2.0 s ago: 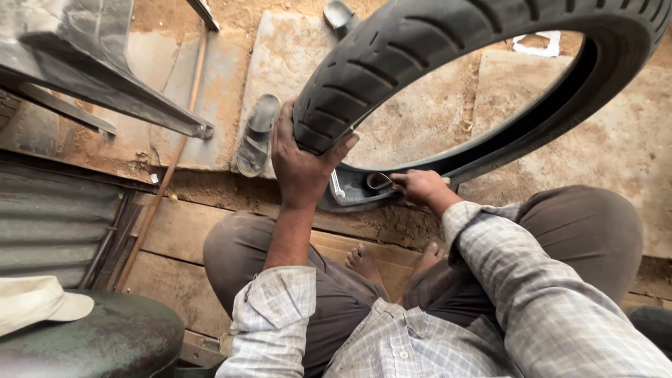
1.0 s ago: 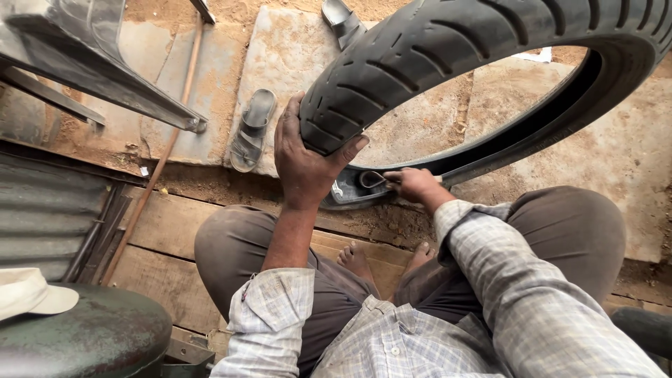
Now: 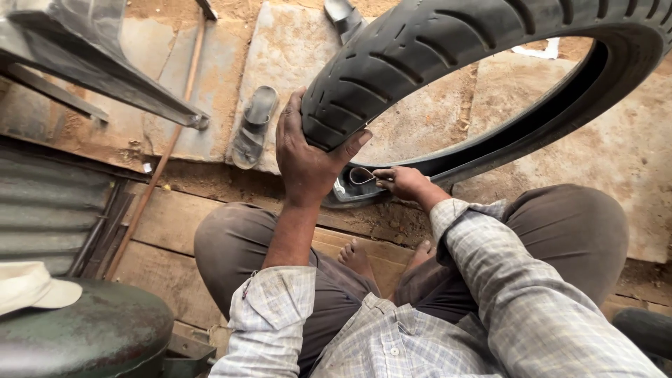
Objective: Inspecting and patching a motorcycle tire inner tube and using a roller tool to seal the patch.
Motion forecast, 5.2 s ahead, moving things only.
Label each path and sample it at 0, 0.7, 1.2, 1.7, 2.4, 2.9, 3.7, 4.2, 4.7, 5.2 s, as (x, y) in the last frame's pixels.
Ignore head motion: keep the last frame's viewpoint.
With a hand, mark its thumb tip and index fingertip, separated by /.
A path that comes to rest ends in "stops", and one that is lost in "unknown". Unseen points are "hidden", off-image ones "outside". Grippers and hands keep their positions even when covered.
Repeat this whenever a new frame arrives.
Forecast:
black motorcycle tire: (462, 31) (465, 20) (473, 31) (474, 31) (474, 31) (480, 30) stops
left hand: (370, 134)/(300, 88) (359, 138)/(289, 93) (364, 143)/(293, 92) (364, 141)/(295, 90) (365, 140)/(297, 89) (365, 143)/(296, 92) (364, 145)/(295, 93) stops
right hand: (376, 183)/(374, 171) (376, 182)/(364, 168) (381, 183)/(372, 171) (384, 180)/(378, 170) (376, 179)/(371, 168) (386, 180)/(381, 171) (388, 180)/(382, 169) (378, 178)/(370, 169) (392, 180)/(381, 169) (387, 178)/(377, 168)

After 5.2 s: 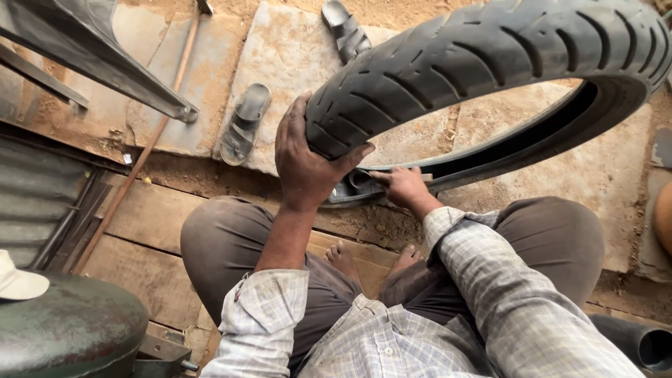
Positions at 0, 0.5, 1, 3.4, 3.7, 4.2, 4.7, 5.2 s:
black motorcycle tire: (475, 53) (472, 51) (470, 56) (436, 117) (436, 117) (436, 117) (436, 117) (481, 101)
wooden-handled metal loop tool: (378, 178) (363, 182) (375, 184) (414, 173) hidden hidden hidden (387, 164)
right hand: (380, 184)/(370, 174) (367, 188)/(359, 178) (375, 189)/(368, 179) (368, 169)/(369, 154) (375, 156)/(375, 137) (386, 165)/(382, 151) (380, 170)/(382, 159) (383, 174)/(383, 163)

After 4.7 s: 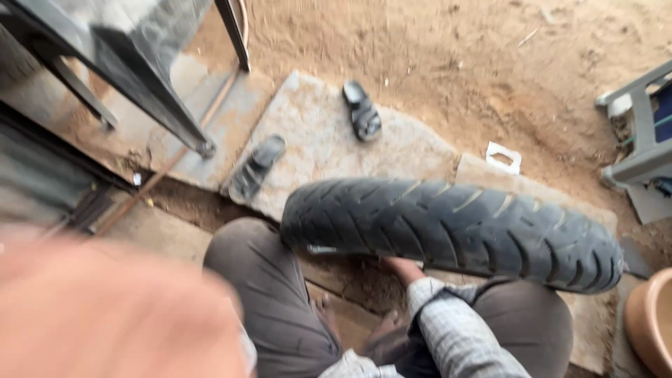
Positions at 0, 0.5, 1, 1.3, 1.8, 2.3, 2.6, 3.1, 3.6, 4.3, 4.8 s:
black motorcycle tire: (452, 226) (480, 217) (487, 146) (490, 139) (487, 132) (488, 140) (489, 148) (483, 150) stops
wooden-handled metal loop tool: hidden (389, 252) (387, 261) (376, 254) (381, 259) (369, 253) (374, 260) (364, 254) (380, 259) (377, 255) (385, 261)
left hand: (402, 313)/(276, 119) (375, 242)/(338, 176) (394, 190)/(366, 140) (397, 182)/(368, 137) (394, 178)/(367, 138) (398, 187)/(368, 143) (397, 192)/(369, 148) (391, 193)/(365, 148) (390, 190)/(363, 147) (390, 192)/(360, 147) (390, 196)/(361, 151)
right hand: (381, 256)/(384, 245) (384, 261)/(385, 250) (384, 269)/(382, 257) (372, 259)/(371, 248) (376, 261)/(375, 254) (369, 258)/(368, 249) (372, 260)/(373, 253) (365, 259)/(373, 256) (375, 262)/(375, 254) (373, 258)/(372, 251) (378, 260)/(378, 254)

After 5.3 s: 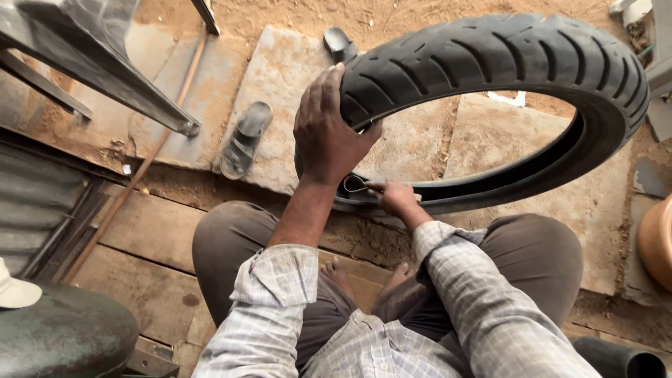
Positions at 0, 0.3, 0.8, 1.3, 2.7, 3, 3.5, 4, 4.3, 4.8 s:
black motorcycle tire: (481, 55) (484, 56) (476, 59) (481, 59) (475, 53) (476, 55) (478, 57) (490, 57) (478, 64) (480, 68)
wooden-handled metal loop tool: (372, 188) (387, 191) (370, 192) (378, 193) (399, 203) (376, 200) (375, 196) (381, 196) (367, 193) (374, 196)
left hand: (380, 116)/(339, 65) (379, 121)/(339, 68) (379, 119)/(338, 68) (378, 120)/(338, 69) (368, 121)/(328, 78) (373, 123)/(331, 76) (375, 123)/(333, 75) (384, 122)/(341, 70) (373, 126)/(332, 79) (378, 128)/(335, 78)
right hand: (373, 194)/(371, 188) (381, 194)/(379, 188) (372, 196)/(370, 189) (376, 197)/(374, 190) (391, 206)/(389, 198) (378, 206)/(384, 198) (376, 197)/(391, 200) stops

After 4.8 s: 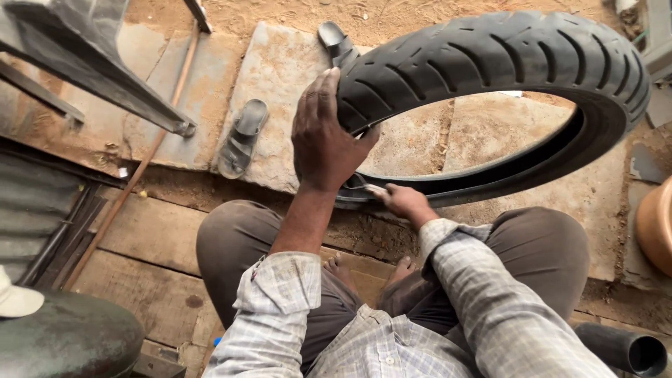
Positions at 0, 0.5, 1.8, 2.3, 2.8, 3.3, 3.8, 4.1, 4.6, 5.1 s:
black motorcycle tire: (478, 55) (456, 57) (464, 45) (464, 46) (468, 57) (464, 53) (464, 54) (467, 51) (469, 58) (468, 57)
wooden-handled metal loop tool: (373, 189) (383, 194) (369, 189) (367, 191) (372, 191) (381, 193) (387, 196) (380, 191) stops
left hand: (376, 119)/(332, 69) (321, 166)/(280, 153) (325, 168)/(290, 147) stops

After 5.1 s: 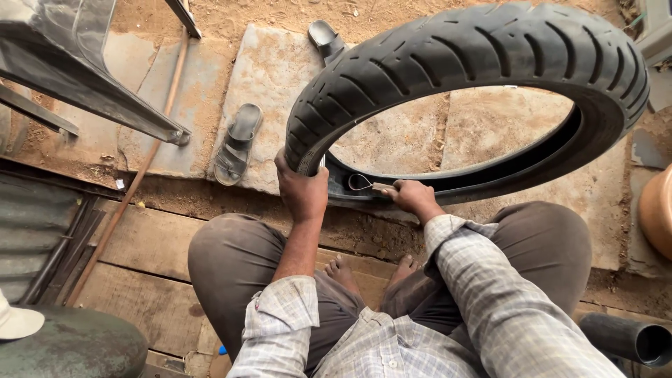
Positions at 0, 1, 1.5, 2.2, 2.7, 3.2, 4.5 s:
black motorcycle tire: (460, 48) (464, 54) (463, 52) (464, 50) (464, 62) (467, 56) (457, 42)
wooden-handled metal loop tool: (378, 187) (369, 185) (369, 188) (372, 188) (365, 185) (365, 184) (383, 190)

